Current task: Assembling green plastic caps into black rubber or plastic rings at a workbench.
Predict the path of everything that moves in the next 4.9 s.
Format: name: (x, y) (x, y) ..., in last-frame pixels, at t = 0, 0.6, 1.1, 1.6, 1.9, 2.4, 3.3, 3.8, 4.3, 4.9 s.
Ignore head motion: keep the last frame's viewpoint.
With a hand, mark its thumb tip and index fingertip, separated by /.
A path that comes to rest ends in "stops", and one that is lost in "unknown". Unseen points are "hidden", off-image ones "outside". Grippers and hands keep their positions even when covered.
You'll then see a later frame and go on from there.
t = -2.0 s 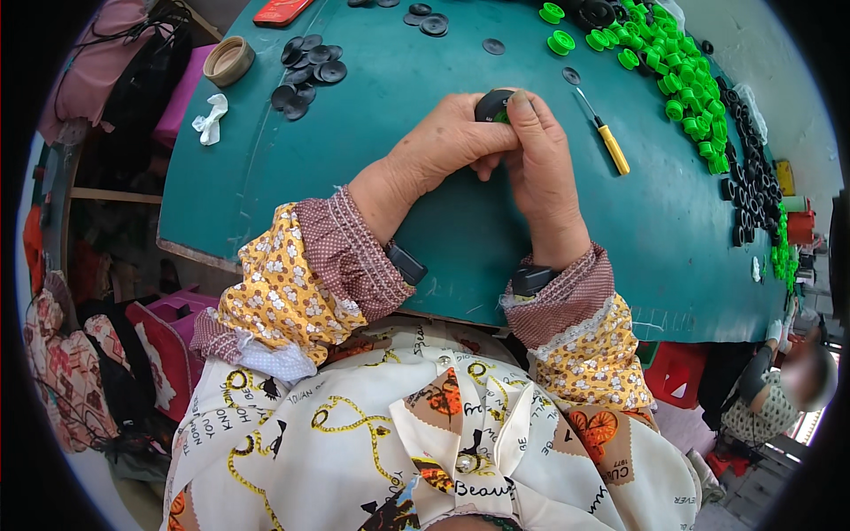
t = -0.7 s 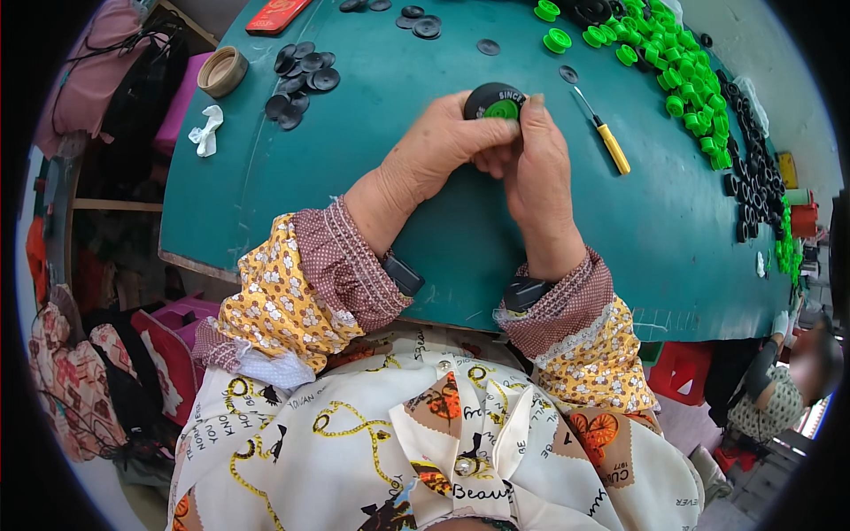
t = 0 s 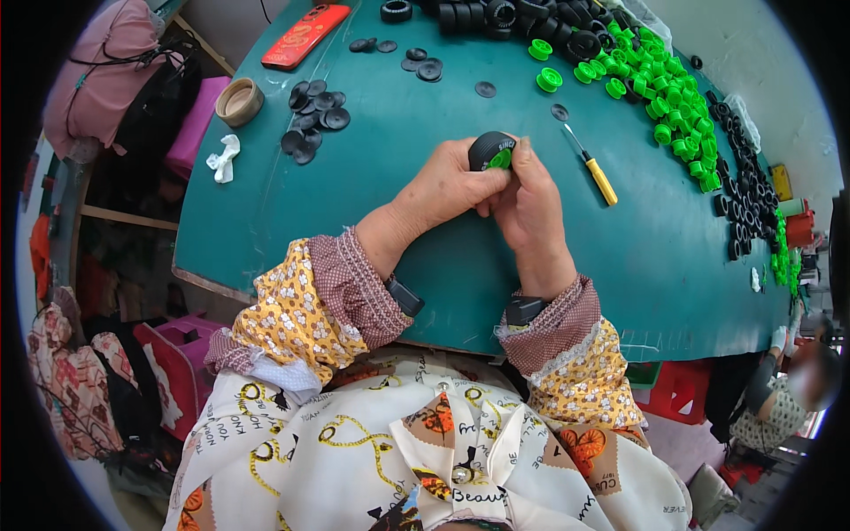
black toy tire with green hub: (494, 155) (480, 143) (485, 155) (491, 158) (496, 162) (493, 145) (489, 157) (496, 162) (487, 144) (485, 155)
left hand: (511, 171)/(517, 160) (498, 143)/(500, 150) (510, 172)/(505, 183) (516, 176)/(512, 181) (517, 182)/(517, 180) (507, 162)/(508, 150) (516, 171)/(508, 176) (512, 183)/(501, 172) (508, 162)/(507, 172) (513, 170)/(504, 178)
right hand: (527, 134)/(490, 139) (518, 132)/(487, 133) (510, 135)/(479, 142) (519, 134)/(484, 142) (521, 137)/(490, 146) (526, 130)/(494, 131) (510, 136)/(485, 139) (515, 133)/(490, 140) (522, 132)/(494, 149) (507, 136)/(481, 139)

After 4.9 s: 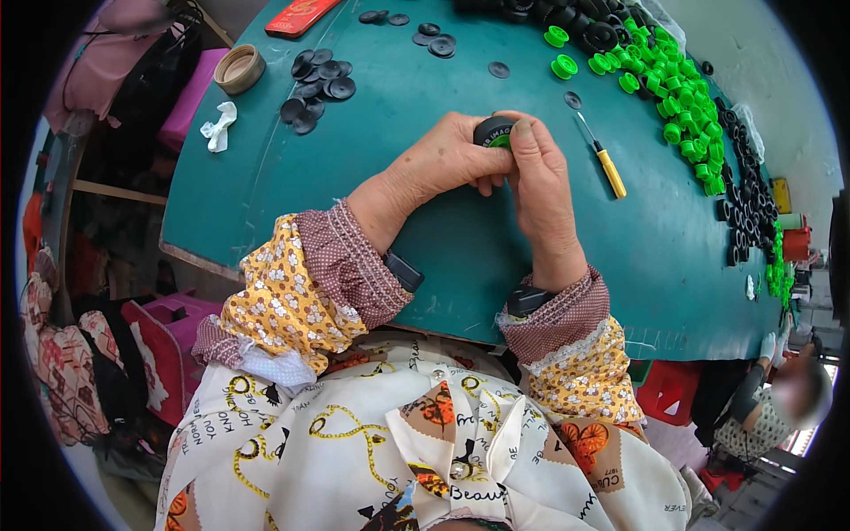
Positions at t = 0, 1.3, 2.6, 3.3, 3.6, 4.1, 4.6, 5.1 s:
black toy tire with green hub: (498, 138) (503, 145) (501, 133) (508, 136) (502, 131) (515, 142) (509, 137) (505, 138)
left hand: (526, 155)/(515, 163) (531, 165)/(526, 156) (523, 153)/(526, 144) (528, 160)/(523, 162) (523, 152)/(519, 164) (531, 162)/(532, 156) (526, 150)/(519, 153) (528, 154)/(524, 160)
right hand: (522, 120)/(494, 122) (526, 128)/(500, 125) (534, 119)/(496, 123) (540, 119)/(509, 129) (528, 117)/(501, 125) (549, 120)/(514, 122) (539, 118)/(512, 122) (534, 121)/(509, 119)

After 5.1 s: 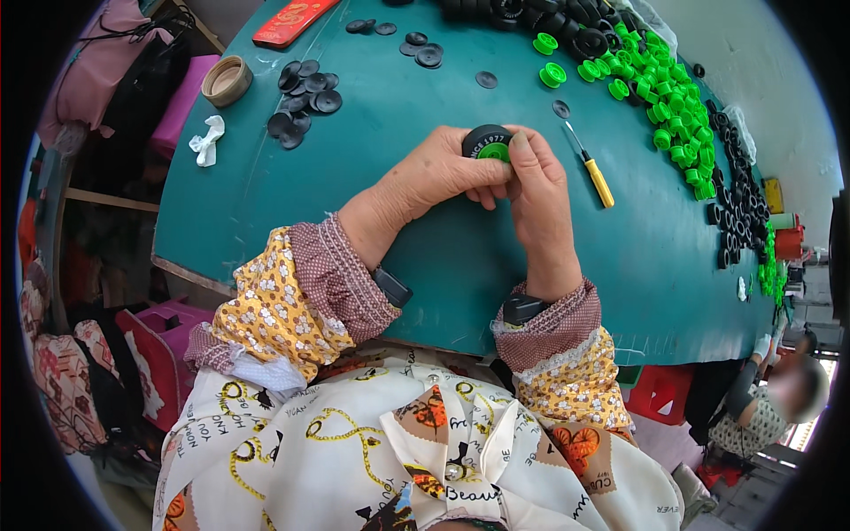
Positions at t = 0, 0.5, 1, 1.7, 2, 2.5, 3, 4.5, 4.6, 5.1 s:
black toy tire with green hub: (490, 149) (493, 147) (488, 143) (509, 170) (516, 182) (509, 182) (503, 184) (492, 195) (512, 188) (507, 201)
left hand: (513, 165)/(510, 171) (513, 166)/(510, 167) (511, 158)/(505, 156) (493, 145)/(498, 145) (504, 178)/(505, 158) (499, 203)/(518, 156) (490, 202)/(505, 149) (490, 220)/(493, 159) (508, 213)/(510, 163) (501, 227)/(502, 172)
right hand: (520, 132)/(494, 128) (528, 129)/(492, 129) (524, 128)/(495, 132) (533, 143)/(510, 147) (531, 171)/(530, 159) (505, 209)/(523, 167) (497, 209)/(514, 175) (684, 417)/(693, 406) (672, 419)/(679, 407) (660, 434)/(669, 427)

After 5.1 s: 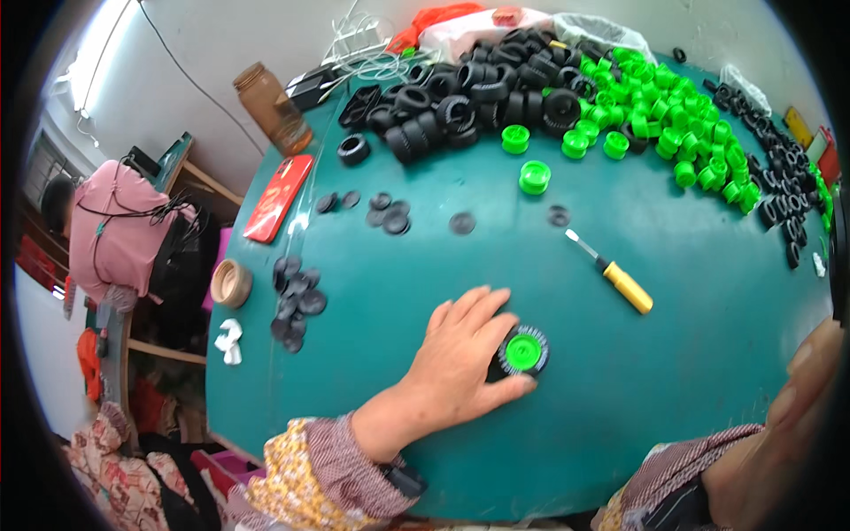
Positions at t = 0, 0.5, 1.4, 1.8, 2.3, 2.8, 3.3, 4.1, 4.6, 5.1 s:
black toy tire with green hub: (522, 352) (521, 353) (523, 305) (558, 287) (535, 279) (452, 278) (462, 272) (472, 291) (477, 298) (486, 301)
yellow-handled screwdriver: (611, 272) (611, 272) (611, 272) (611, 272) (611, 272) (546, 260) (515, 297) (516, 317) (517, 322) (522, 332)
left hand: (522, 382)/(510, 322) (523, 385)/(514, 323) (536, 332)/(527, 273) (537, 260)/(567, 271) (542, 266)/(552, 264) (460, 276)/(465, 250) (477, 279)/(476, 246) (475, 298)/(483, 265) (471, 307)/(491, 276) (490, 310)/(494, 272)
right hand: (773, 468)/(782, 456) (726, 508)/(754, 484) (575, 330)/(578, 293) (575, 302)/(574, 261) (553, 321)/(568, 264) (538, 265)/(547, 263) (508, 296)/(501, 268) (508, 319)/(493, 297) (512, 324)/(494, 317) (510, 319)/(505, 335)

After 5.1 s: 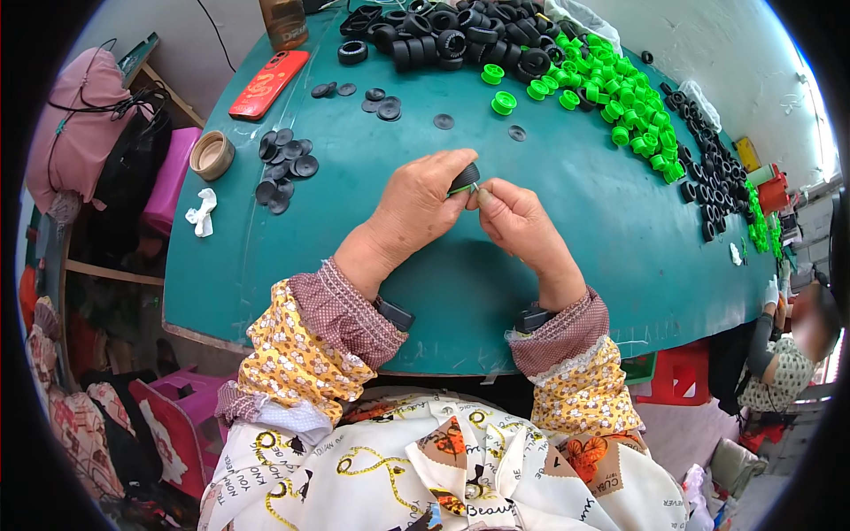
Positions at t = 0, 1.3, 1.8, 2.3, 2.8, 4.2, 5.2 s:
left hand: (462, 188)/(472, 156) (470, 186)/(468, 160) (470, 189)/(466, 163) (460, 195)/(461, 174) (464, 190)/(466, 167) (469, 188)/(462, 171) (465, 190)/(458, 176)
right hand: (479, 195)/(472, 210) (479, 191)/(473, 163) (476, 193)/(469, 166) (470, 195)/(465, 167) (477, 194)/(473, 166) stops

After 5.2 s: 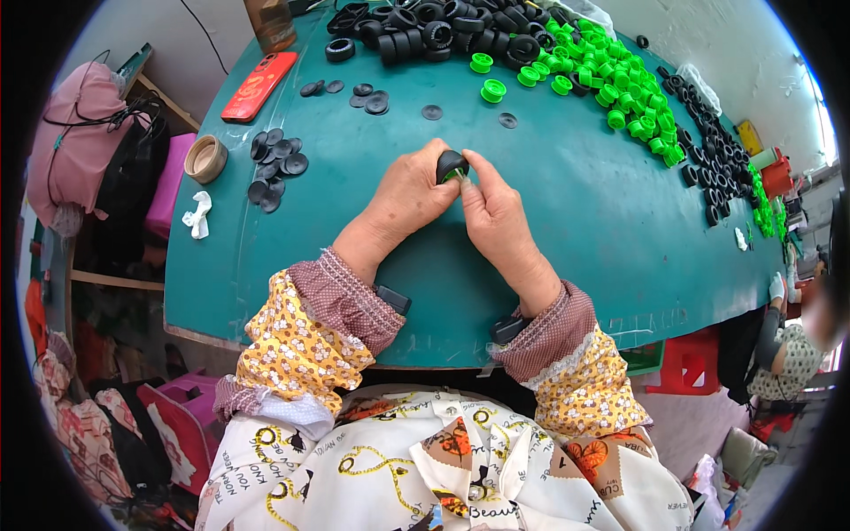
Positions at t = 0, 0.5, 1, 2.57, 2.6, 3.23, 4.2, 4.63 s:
black toy tire with green hub: (452, 167) (427, 152) (440, 158) (448, 162) (450, 157) (442, 162) stops
yellow-handled screwdriver: (471, 192) (568, 172) (571, 178) stops
left hand: (456, 181)/(449, 167) (405, 123)/(438, 144) (415, 129)/(437, 142) (451, 162)/(451, 153) (451, 160)/(449, 151) (457, 168)/(456, 164) (454, 162)/(454, 160) (457, 166)/(454, 167)
right hand: (466, 183)/(469, 156) (556, 168)/(564, 153) (422, 184)/(443, 141) (464, 151)/(453, 159) stops

